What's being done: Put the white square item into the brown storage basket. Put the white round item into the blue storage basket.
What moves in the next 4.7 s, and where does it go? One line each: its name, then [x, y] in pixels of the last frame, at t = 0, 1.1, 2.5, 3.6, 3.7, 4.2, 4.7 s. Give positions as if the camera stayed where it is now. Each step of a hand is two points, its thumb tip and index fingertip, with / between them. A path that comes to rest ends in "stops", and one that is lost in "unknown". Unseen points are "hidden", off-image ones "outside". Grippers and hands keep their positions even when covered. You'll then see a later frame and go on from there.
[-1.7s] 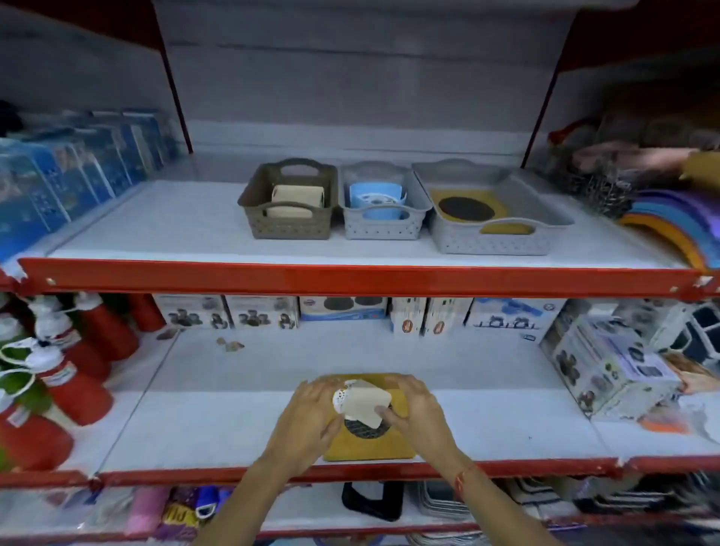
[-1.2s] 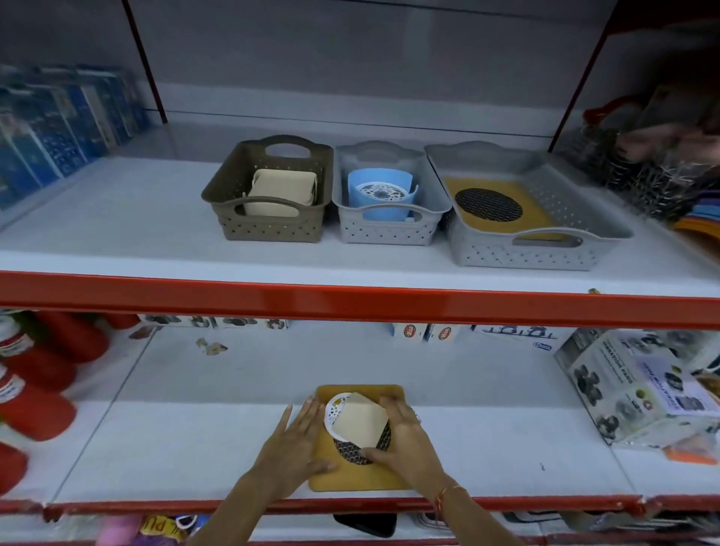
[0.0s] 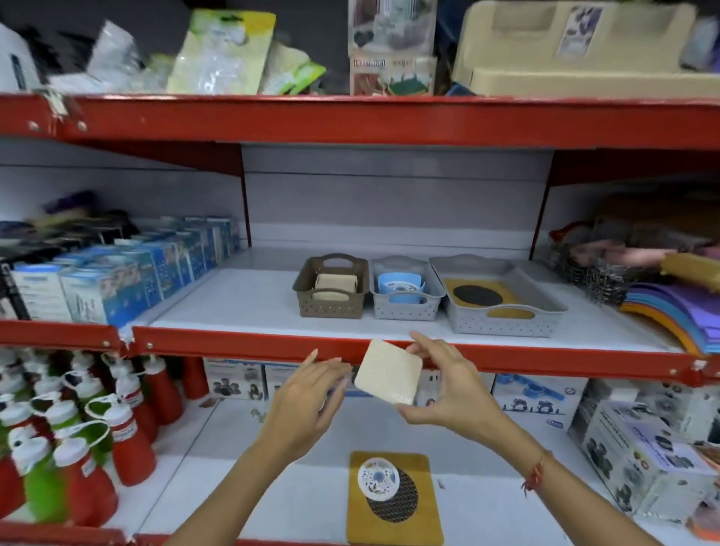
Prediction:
white square coaster: [388, 371] [333, 284] stops
white round patterned coaster: [378, 478] hidden [379, 473] [403, 453] [405, 434] [420, 303] [402, 279]
left hand: [345, 381]/[350, 372] [319, 282]/[311, 267] [375, 503]/[357, 446] [378, 451]/[373, 454] [378, 433]/[373, 425] [362, 308]/[366, 299] [379, 293]/[376, 281]
right hand: [398, 411]/[407, 332] [342, 290]/[337, 281] [385, 495]/[393, 453] [397, 480]/[405, 430] [399, 463]/[409, 411] [413, 327]/[423, 293] [393, 284]/[406, 276]

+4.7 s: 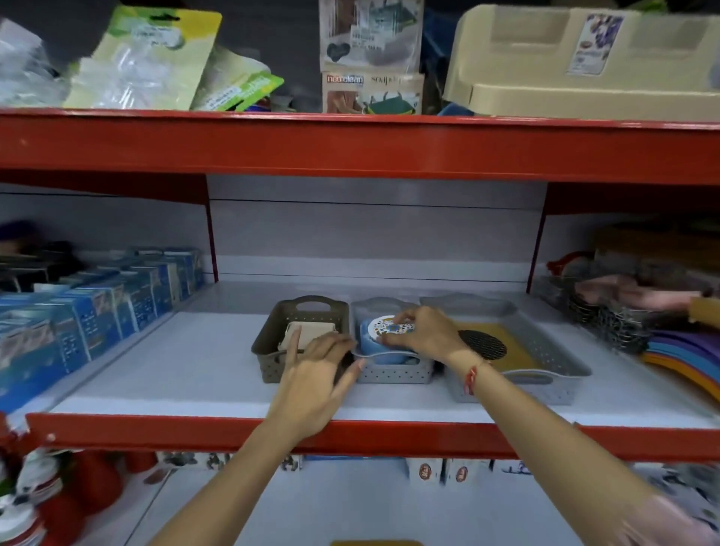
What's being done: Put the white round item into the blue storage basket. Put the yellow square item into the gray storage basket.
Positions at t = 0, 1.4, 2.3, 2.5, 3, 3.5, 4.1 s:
yellow square trivet with black mesh: [377, 543] [377, 543] outside outside outside [502, 383] [506, 334]
left hand: [360, 358]/[357, 337] outside outside outside outside [471, 446]/[430, 360] [472, 343]/[463, 349]
right hand: [377, 337]/[393, 325] outside outside outside outside/[468, 543] [551, 478]/[536, 368] [545, 345]/[529, 330]

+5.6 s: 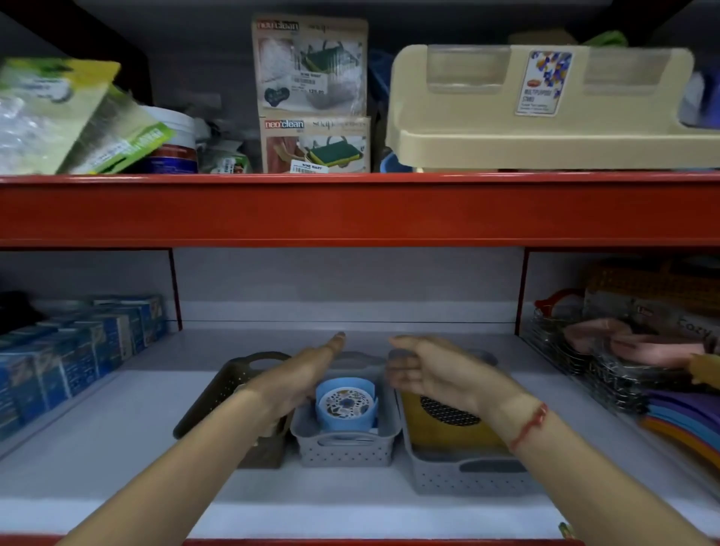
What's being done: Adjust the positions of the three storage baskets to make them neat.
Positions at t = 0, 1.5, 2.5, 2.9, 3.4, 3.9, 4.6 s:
brown storage basket: [238, 408] [238, 408] [239, 423] [230, 411] [214, 455] [203, 468] [199, 488]
light blue storage basket: [345, 420] [345, 420] [345, 420] [330, 414] [333, 459] [337, 480] [342, 492]
large gray storage basket: [464, 433] [464, 433] [464, 433] [464, 433] [464, 433] [464, 433] [493, 455]
left hand: [351, 331]/[343, 358] [240, 337]/[252, 371] [247, 360]/[253, 358] [264, 437]/[267, 452] [246, 488]/[271, 473] [253, 506]/[274, 462] [245, 534]/[274, 515]
right hand: [387, 344]/[386, 342] [245, 363]/[270, 364] [254, 366]/[268, 365] [302, 435]/[308, 453] [303, 499]/[293, 484] [349, 445]/[346, 445] [445, 513]/outside

